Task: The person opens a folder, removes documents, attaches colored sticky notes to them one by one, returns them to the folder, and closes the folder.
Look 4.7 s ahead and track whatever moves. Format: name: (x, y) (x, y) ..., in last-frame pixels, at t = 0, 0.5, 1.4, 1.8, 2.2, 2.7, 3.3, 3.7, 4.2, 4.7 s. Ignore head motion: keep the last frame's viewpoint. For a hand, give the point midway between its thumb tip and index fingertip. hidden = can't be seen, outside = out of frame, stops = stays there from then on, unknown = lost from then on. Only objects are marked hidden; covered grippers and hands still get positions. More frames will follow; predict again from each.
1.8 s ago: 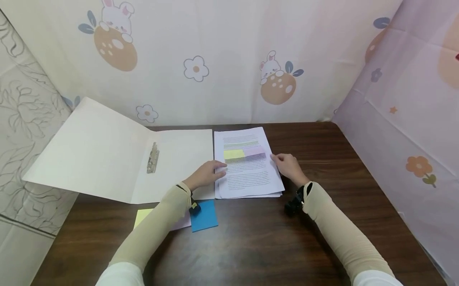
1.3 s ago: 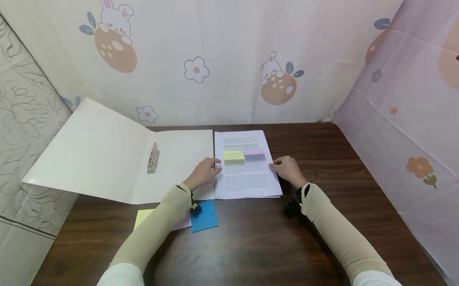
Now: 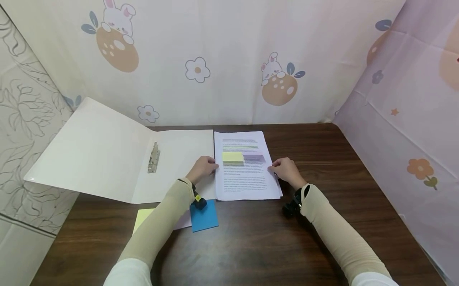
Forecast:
stack of printed pages with sticky notes: (245, 165) (245, 164) (244, 165) (244, 166) (247, 163) (247, 163) (247, 162) (251, 155) (250, 157) (248, 158)
white folder with metal clip: (141, 162) (141, 162) (141, 162) (141, 162) (141, 162) (140, 160) (140, 160) (146, 160) (163, 161) (182, 161)
left hand: (224, 165) (222, 164) (222, 165) (224, 165) (209, 156) (167, 151) (159, 160) (162, 160) (180, 159) (200, 158)
right hand: (278, 169) (278, 169) (275, 168) (273, 166) (276, 163) (276, 162) (277, 161) stops

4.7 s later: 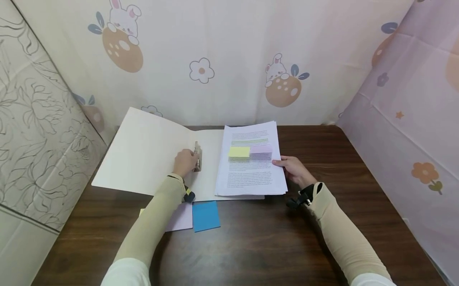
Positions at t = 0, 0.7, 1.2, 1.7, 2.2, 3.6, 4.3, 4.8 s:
stack of printed pages with sticky notes: (250, 160) (246, 159) (239, 159) (239, 159) (240, 160) stops
white folder with metal clip: (185, 161) (197, 160) stops
left hand: (203, 158) (216, 158) (216, 158) (214, 142) (212, 141) (212, 150) (213, 156) (212, 168)
right hand: (280, 160) (274, 158) (268, 156) (268, 156) (267, 158) stops

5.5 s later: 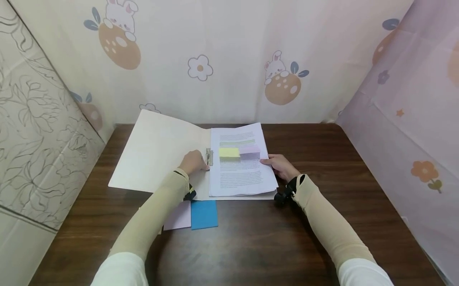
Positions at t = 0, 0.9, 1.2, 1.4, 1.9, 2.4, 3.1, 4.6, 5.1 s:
white folder with metal clip: (196, 160) (196, 160) (196, 160) (196, 160) (196, 160) (196, 160) (196, 159) (205, 158) (212, 160)
left hand: (212, 168) (209, 168) (201, 162) (194, 158) (171, 150) (145, 143) (137, 134) (191, 146) (202, 154)
right hand: (268, 159) (270, 161) (274, 163) stops

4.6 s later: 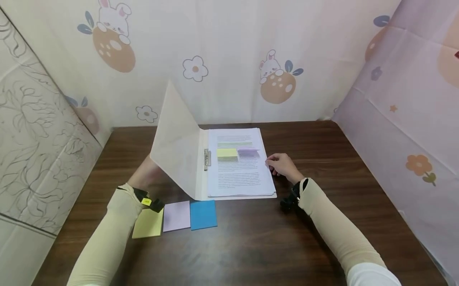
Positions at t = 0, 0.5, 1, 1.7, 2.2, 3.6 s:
white folder with metal clip: (202, 159) (210, 160) (218, 156) (234, 159) (236, 161) hidden
left hand: (188, 147) (199, 154) (209, 157) (213, 164) (217, 166) unknown
right hand: (274, 162) (274, 161) (272, 161) (275, 152) (272, 159) unknown

